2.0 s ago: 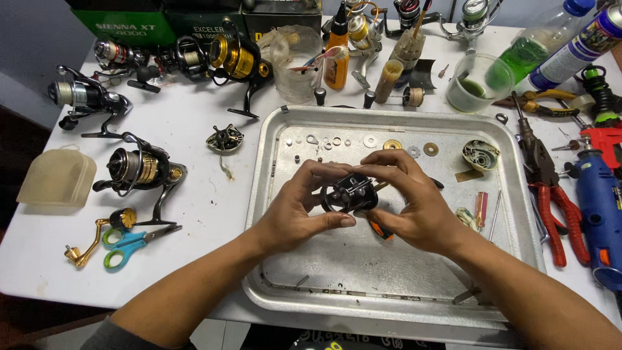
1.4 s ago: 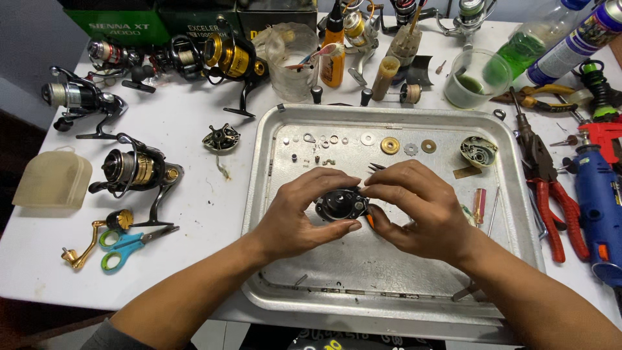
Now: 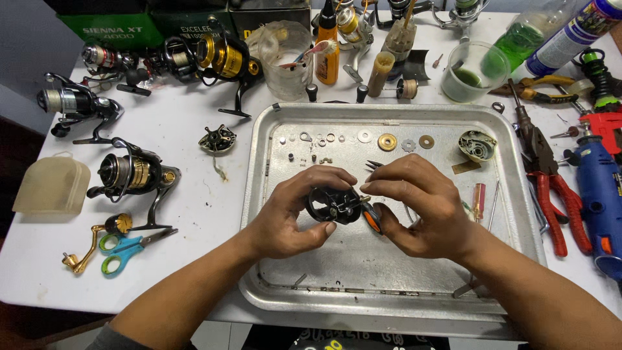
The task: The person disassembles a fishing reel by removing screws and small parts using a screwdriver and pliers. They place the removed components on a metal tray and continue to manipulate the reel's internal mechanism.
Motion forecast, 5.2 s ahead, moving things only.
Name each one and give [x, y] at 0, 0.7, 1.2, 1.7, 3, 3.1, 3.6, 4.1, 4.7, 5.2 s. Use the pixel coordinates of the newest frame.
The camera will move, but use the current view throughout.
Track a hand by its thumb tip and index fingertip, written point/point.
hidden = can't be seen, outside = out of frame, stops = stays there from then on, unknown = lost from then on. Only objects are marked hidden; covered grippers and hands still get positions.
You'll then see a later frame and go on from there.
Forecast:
black reel body with brass shaft: [335, 205] [335, 209] [336, 208] [327, 187] [332, 182] [330, 180] [311, 167] [313, 173] [317, 189] [318, 203]
orange and black screwdriver: [370, 218] [370, 218] [370, 218] [370, 218] [370, 218] [370, 218] [370, 218] [370, 218] [370, 218] [353, 210]
crumpled stained rag: [466, 209] [466, 209] [466, 209] [466, 209] [466, 209] [466, 209] [466, 209] [466, 209] [443, 232] [449, 230]
left hand: [338, 227]/[346, 185] [345, 228]/[352, 188] [344, 230]/[349, 178] [341, 208]/[323, 147] [330, 203]/[334, 151] [334, 205]/[333, 149] [308, 183]/[311, 131] [318, 180]/[313, 150] [333, 221]/[332, 161] [342, 232]/[336, 170]
right hand: [375, 202]/[363, 190] [367, 202]/[358, 203] [363, 186]/[365, 181] [358, 200]/[343, 174] [345, 204]/[342, 171] [346, 202]/[338, 177] [383, 166]/[386, 164] [450, 195]/[457, 163] [440, 227]/[457, 227] [367, 226]/[385, 213]

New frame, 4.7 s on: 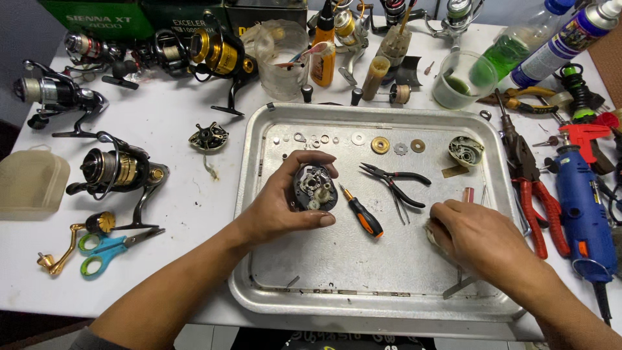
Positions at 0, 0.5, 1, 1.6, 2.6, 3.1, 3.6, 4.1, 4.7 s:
black reel body with brass shaft: [314, 190] [316, 204] [308, 199] [305, 200] [305, 191] [310, 193] [310, 198] [312, 204] [315, 200]
orange and black screwdriver: [364, 216] [354, 211] [375, 174] [390, 206] [384, 209] [384, 207] [384, 218] [388, 229] [389, 216]
crumpled stained rag: [434, 234] [441, 231] [447, 228] stops
left hand: [330, 222]/[329, 162] [339, 233]/[335, 171] [329, 221]/[325, 164] [334, 214]/[323, 168] [325, 200]/[319, 159] [323, 199]/[326, 161] [323, 197]/[325, 173] [331, 201]/[318, 180] [328, 209]/[326, 172]
right hand: [429, 229]/[446, 229] [360, 227]/[377, 214] [372, 181]/[374, 164] [377, 207]/[370, 189] [367, 209]/[361, 188] [368, 201]/[364, 197] [364, 214]/[359, 203] [356, 234]/[356, 214] [372, 215]/[369, 195]

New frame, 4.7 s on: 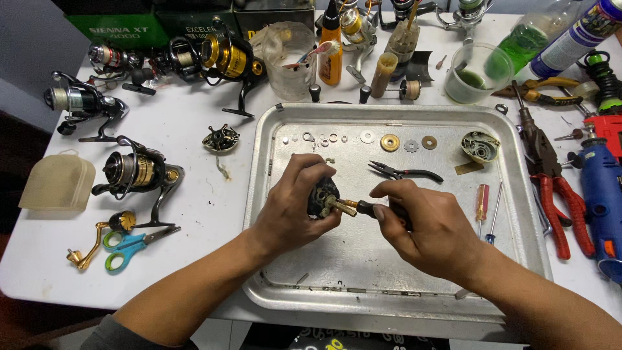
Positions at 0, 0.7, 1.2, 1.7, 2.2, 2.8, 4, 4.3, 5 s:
orange and black screwdriver: [381, 211] [407, 185] [379, 212] [374, 215] [373, 218] [371, 223] [374, 215] stops
right hand: [378, 212]/[376, 193] [412, 181]/[411, 176] [371, 207]/[366, 202] [364, 211]/[360, 206] [369, 219]/[366, 209] [363, 230]/[363, 219] [364, 225]/[370, 210] [365, 225]/[372, 210] [364, 210]/[360, 196]

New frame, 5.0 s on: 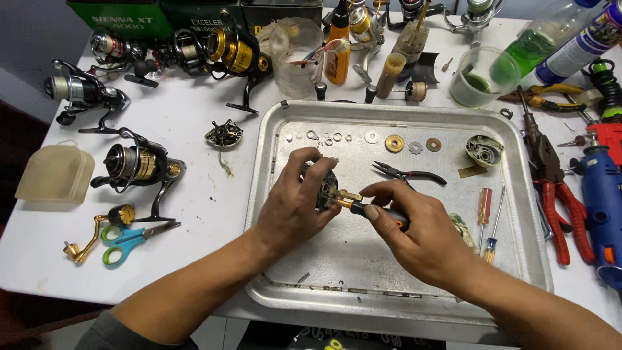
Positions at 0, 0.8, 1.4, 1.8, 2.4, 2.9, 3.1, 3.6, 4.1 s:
black reel body with brass shaft: [326, 191] [326, 191] [328, 196] [330, 198] [330, 198] [331, 200] [331, 201] [329, 173] [339, 170]
orange and black screwdriver: [378, 214] [379, 213] [373, 228] [375, 229] [378, 227] [376, 230] [373, 232] [418, 160] [391, 198]
left hand: [338, 197]/[332, 160] [339, 194]/[338, 162] [339, 192]/[331, 167] [342, 194]/[335, 171] [344, 196]/[334, 172] [344, 196]/[337, 174] [342, 198]/[337, 175] [317, 166]/[330, 141] [339, 184]/[319, 159]
right hand: [370, 210]/[365, 196] [362, 205]/[363, 223] [358, 234]/[365, 223] [358, 232]/[375, 228] [364, 228]/[389, 232] [360, 232]/[388, 233] [357, 232]/[391, 239] [433, 149]/[411, 180] [353, 216]/[369, 180]

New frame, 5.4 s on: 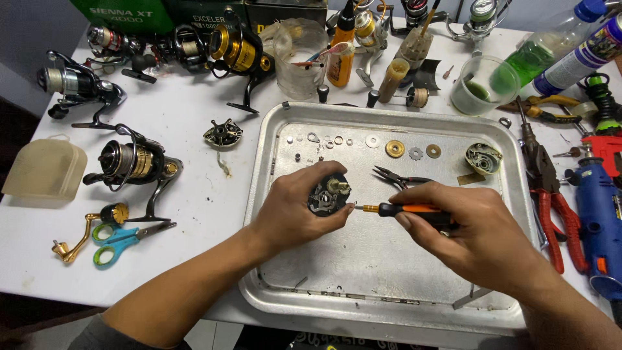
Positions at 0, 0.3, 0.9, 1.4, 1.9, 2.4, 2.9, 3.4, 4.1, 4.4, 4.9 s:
black reel body with brass shaft: [328, 194] [333, 204] stops
orange and black screwdriver: [408, 211] [396, 209] [393, 213] [387, 218] stops
left hand: [351, 210]/[345, 173] [354, 210]/[349, 180] [350, 209]/[349, 184] [347, 207]/[347, 185] [353, 218]/[352, 191] [356, 223]/[355, 196] [353, 222]/[358, 188] stops
right hand: [403, 222]/[394, 204] [388, 216]/[385, 202] [383, 217]/[384, 208] [376, 229]/[376, 213] [382, 226]/[390, 202] [380, 220]/[390, 195] [381, 217]/[383, 193] [372, 222]/[376, 195] [379, 219]/[379, 192] [384, 214]/[381, 191] [377, 223]/[383, 189]

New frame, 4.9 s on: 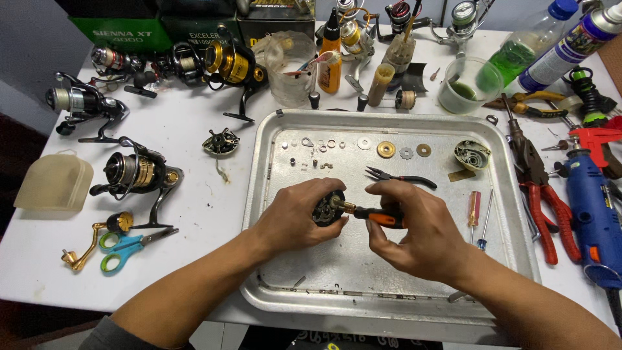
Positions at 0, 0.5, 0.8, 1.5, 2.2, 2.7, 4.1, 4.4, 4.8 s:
black reel body with brass shaft: [328, 208] [328, 208] [328, 207] [332, 209] [334, 216] stops
orange and black screwdriver: [379, 216] [378, 216] [378, 211] [405, 204] [391, 209] [390, 212] [383, 216] stops
left hand: [344, 219]/[349, 186] [344, 220]/[347, 185] [344, 217]/[346, 184] [349, 218]/[352, 183] [349, 225]/[355, 189] [349, 227]/[355, 191] [346, 230]/[350, 195] stops
right hand: [367, 220]/[370, 187] [364, 223]/[367, 188] [367, 217]/[367, 188] [404, 203]/[398, 197] [385, 207]/[380, 200] [384, 213]/[375, 206] [369, 216]/[375, 213] [371, 221]/[374, 218] [374, 213]/[372, 195]

